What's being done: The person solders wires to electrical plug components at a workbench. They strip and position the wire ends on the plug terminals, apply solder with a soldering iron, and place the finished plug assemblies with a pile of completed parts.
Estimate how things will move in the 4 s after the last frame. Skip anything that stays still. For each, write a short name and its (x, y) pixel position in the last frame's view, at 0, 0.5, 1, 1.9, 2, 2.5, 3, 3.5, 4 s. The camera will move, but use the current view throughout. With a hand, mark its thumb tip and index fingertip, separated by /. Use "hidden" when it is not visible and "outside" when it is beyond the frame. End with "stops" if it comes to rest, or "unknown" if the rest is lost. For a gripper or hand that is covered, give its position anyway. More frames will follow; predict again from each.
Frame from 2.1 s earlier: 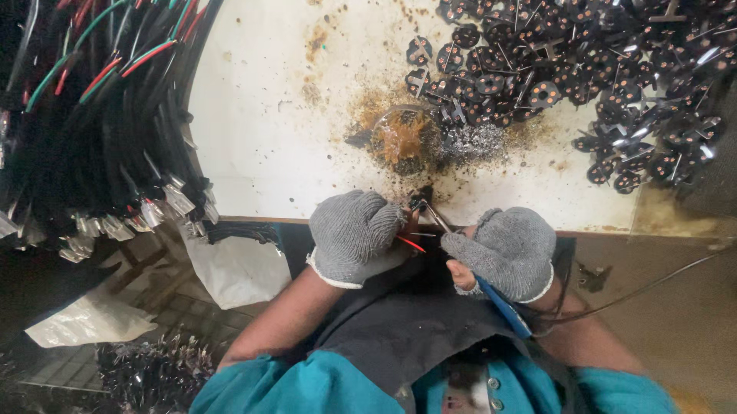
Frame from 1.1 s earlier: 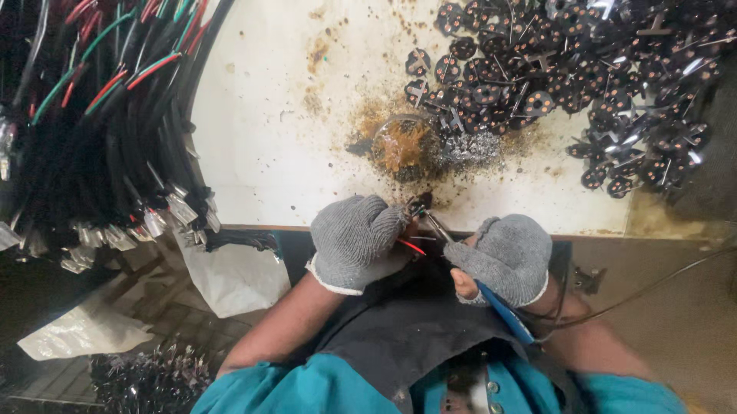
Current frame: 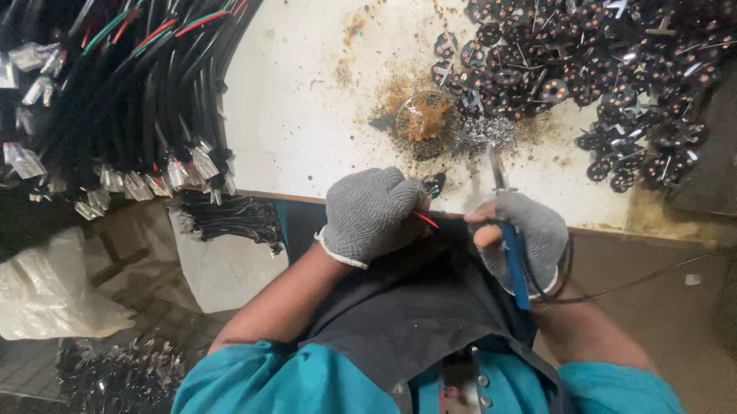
blue-handled soldering iron: (508, 228) (492, 201) (506, 229) (514, 256) (514, 254) (507, 239) (505, 241) (507, 243) (522, 214)
black cable with red and green wires: (417, 214) (420, 215) (421, 217) (410, 242) (409, 243) (406, 242) (409, 239) (415, 239) (362, 130)
round black plug terminal disc: (432, 186) (434, 189) (437, 192) (432, 189) (429, 188) (422, 187) (425, 187) (422, 188) (381, 81)
left hand: (427, 223)/(415, 206) (429, 213)/(420, 205) (428, 226)/(421, 207) (428, 250)/(417, 240) (428, 256)/(420, 245) (431, 255)/(420, 245) (428, 251)/(418, 243) (428, 253)/(417, 244) (384, 134)/(370, 133)
right hand: (470, 228)/(481, 217) (451, 201)/(453, 182) (439, 211)/(448, 211) (445, 245)/(457, 240) (444, 255)/(456, 244) (444, 248)/(449, 238) (437, 245)/(445, 240) (440, 249)/(448, 244) (483, 192)/(479, 191)

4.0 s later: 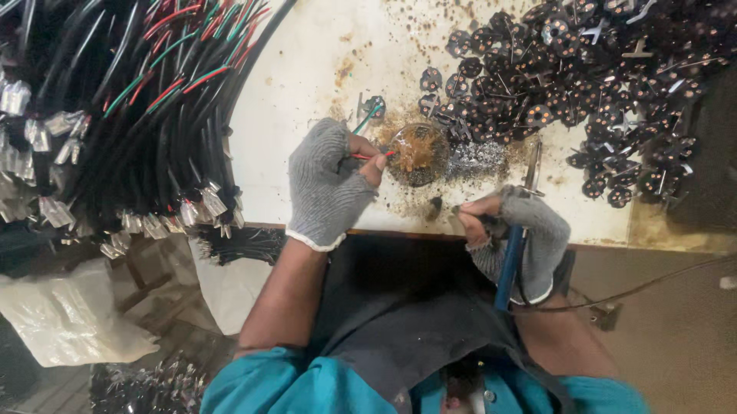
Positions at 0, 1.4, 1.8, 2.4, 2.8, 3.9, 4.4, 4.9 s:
blue-handled soldering iron: (519, 228) (504, 245) (472, 242) (473, 233) (473, 234) (473, 284) (481, 280) (475, 281)
black cable with red and green wires: (359, 154) (390, 254) (412, 267) (415, 213) stops
round black plug terminal disc: (374, 107) (427, 220) (444, 239) (433, 214) (433, 213) stops
left hand: (380, 156)/(366, 157) (409, 273)/(395, 264) (421, 294)/(413, 281) (412, 239)/(410, 222) (418, 228)/(409, 220) (420, 226)/(411, 219) (422, 215)/(407, 218) (424, 226)/(409, 218)
right hand: (480, 208)/(477, 207) (437, 246)/(455, 214) (445, 237)/(440, 225) (436, 231)/(445, 217) (436, 223)/(444, 209) (455, 276)/(450, 260) (455, 270)/(453, 256) (451, 269)/(460, 277)

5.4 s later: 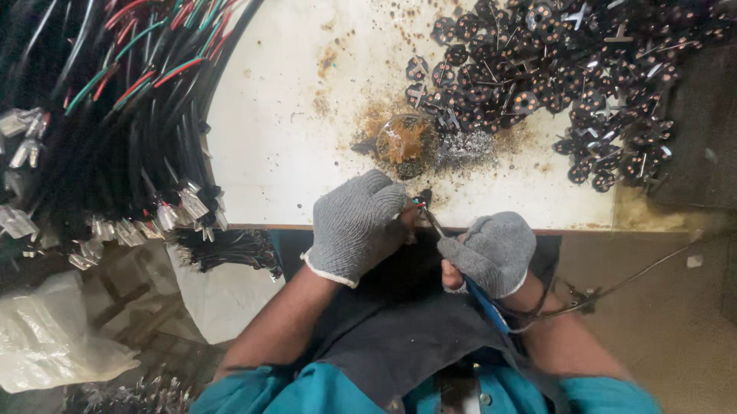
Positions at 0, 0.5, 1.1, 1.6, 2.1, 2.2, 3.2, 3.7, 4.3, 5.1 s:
blue-handled soldering iron: (466, 271) (487, 258) (573, 257) (502, 217) (471, 220) (469, 215) (485, 216) (604, 159) (504, 223) (480, 215)
round black plug terminal disc: hidden hidden hidden hidden hidden hidden hidden (561, 142) (443, 201) (424, 202)
left hand: (412, 208)/(394, 210) (410, 205)/(403, 206) (412, 204)/(399, 205) (410, 203)/(399, 203) (408, 202)/(400, 204) (411, 203)/(403, 204) (501, 250)/(532, 232) (406, 234)/(405, 230) (431, 237)/(414, 212) (422, 221)/(405, 212)
right hand: (438, 262)/(443, 266) (453, 259)/(466, 232) (551, 264)/(531, 240) (455, 214)/(470, 209) (435, 212)/(432, 200) (432, 208)/(430, 196) (447, 220)/(446, 197) (551, 142)/(587, 118) (462, 195)/(477, 194) (429, 208)/(433, 200)

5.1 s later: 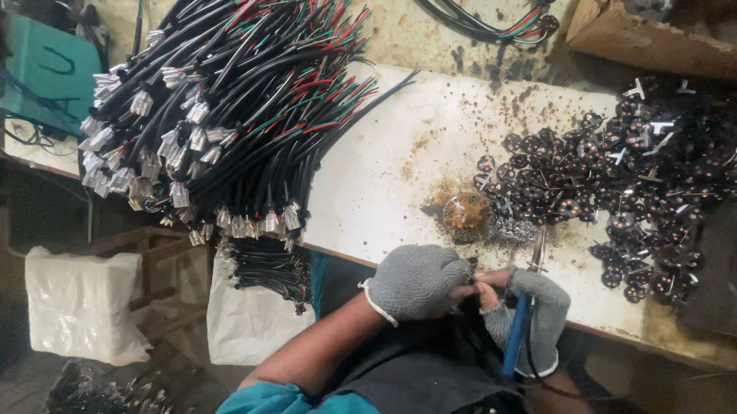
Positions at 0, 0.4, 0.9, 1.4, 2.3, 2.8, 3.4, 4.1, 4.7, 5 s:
blue-handled soldering iron: (524, 301) (528, 297) (533, 289) (545, 296) (515, 291) (515, 291) (513, 291) (540, 325) (544, 331) (550, 335)
black cable with red and green wires: hidden hidden hidden hidden hidden (262, 164) (252, 164) (441, 294) (450, 309) (463, 308)
round black plug terminal disc: (473, 277) (468, 287) (472, 272) (495, 270) (471, 268) (473, 266) (473, 267) stops
left hand: (468, 294)/(453, 282) (447, 301)/(450, 288) (452, 291)/(470, 273) (444, 319)/(469, 288) (286, 182)/(275, 170) (263, 168)/(249, 168) (260, 170)/(243, 163) (430, 306)/(446, 287) (447, 334)/(459, 305) (450, 325)/(459, 309)
right hand: (478, 282)/(483, 277) (475, 288)/(484, 288) (480, 276)/(492, 270) (505, 278)/(506, 269) (471, 277)/(494, 275) (474, 278)/(492, 278) (472, 276)/(493, 275) (475, 307)/(493, 298) (487, 316)/(492, 315) (479, 319)/(493, 318)

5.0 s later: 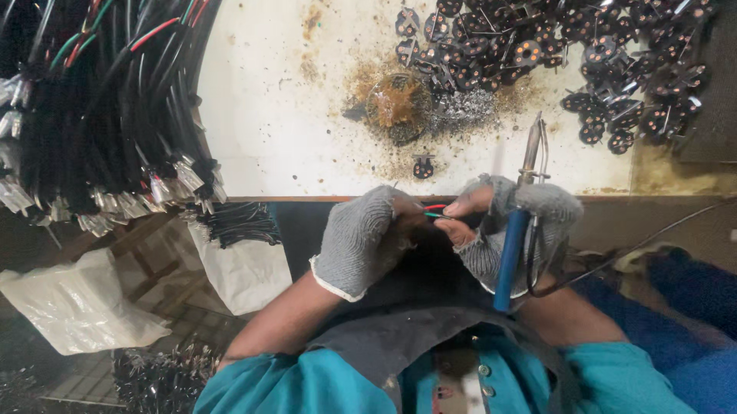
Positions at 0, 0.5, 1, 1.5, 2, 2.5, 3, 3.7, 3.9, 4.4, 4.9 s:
blue-handled soldering iron: (519, 215) (496, 253) (541, 205) (501, 199) (498, 196) (503, 206) (484, 184) (471, 190) (466, 194) (480, 247) (479, 257)
black cable with red and green wires: (419, 213) (404, 227) (390, 215) (404, 208) (403, 205) (406, 208) (333, 121) (340, 120) (352, 176) (402, 188) (404, 190)
left hand: (411, 233)/(414, 215) (416, 240)/(418, 195) (409, 219)/(401, 219) (409, 215)/(410, 210) (408, 216)/(404, 212) (419, 219)/(411, 213) (360, 128)/(350, 126) (363, 123)/(350, 117) (373, 172)/(364, 173) (409, 200)/(401, 186) (407, 196)/(399, 180)
right hand: (438, 219)/(453, 214) (443, 235)/(451, 227) (452, 210)/(460, 201) (435, 213)/(442, 205) (435, 211)/(441, 207) (437, 220)/(443, 212) (437, 172)/(462, 166) (430, 182)/(437, 172) (421, 184)/(434, 171) (451, 251)/(459, 223) (459, 250)/(464, 240)

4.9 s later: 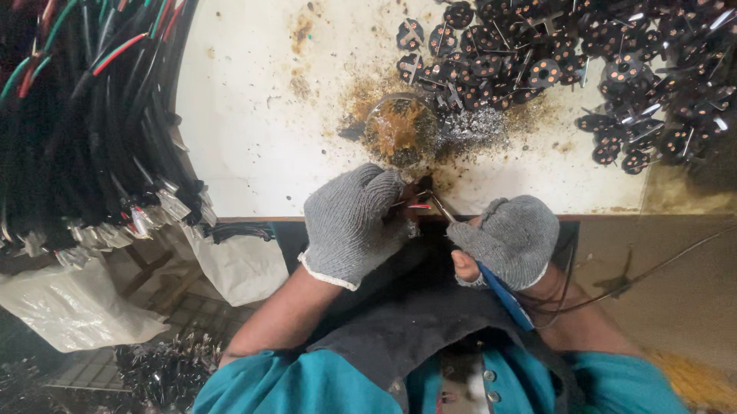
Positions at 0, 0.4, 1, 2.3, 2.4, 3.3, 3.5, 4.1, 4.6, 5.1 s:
blue-handled soldering iron: (479, 261) (475, 261) (489, 258) (502, 228) (496, 216) (501, 221) (507, 230) (509, 222) (503, 227) (517, 209)
black cable with red and green wires: (404, 204) (406, 205) (408, 202) (405, 200) (407, 200) (409, 226) (418, 238) (406, 237) (408, 235) (325, 145)
round black plug terminal disc: (419, 191) (421, 192) (422, 188) (420, 186) (421, 186) (429, 201) (431, 219) (398, 192) (405, 187) (326, 92)
left hand: (407, 210)/(399, 195) (407, 215)/(405, 196) (410, 212)/(411, 190) (410, 205)/(401, 196) (410, 203)/(401, 193) (418, 238)/(414, 222) (422, 243)/(415, 243) (428, 242)/(415, 237) (422, 245)/(413, 239) (352, 145)/(338, 147)
right hand: (458, 254)/(464, 243) (443, 245)/(462, 269) (458, 243)/(471, 255) (454, 232)/(471, 210) (466, 209)/(456, 199) (434, 221)/(436, 213) (445, 235)/(446, 225) (439, 231)/(440, 223) (437, 234)/(442, 228) (455, 190)/(459, 184)

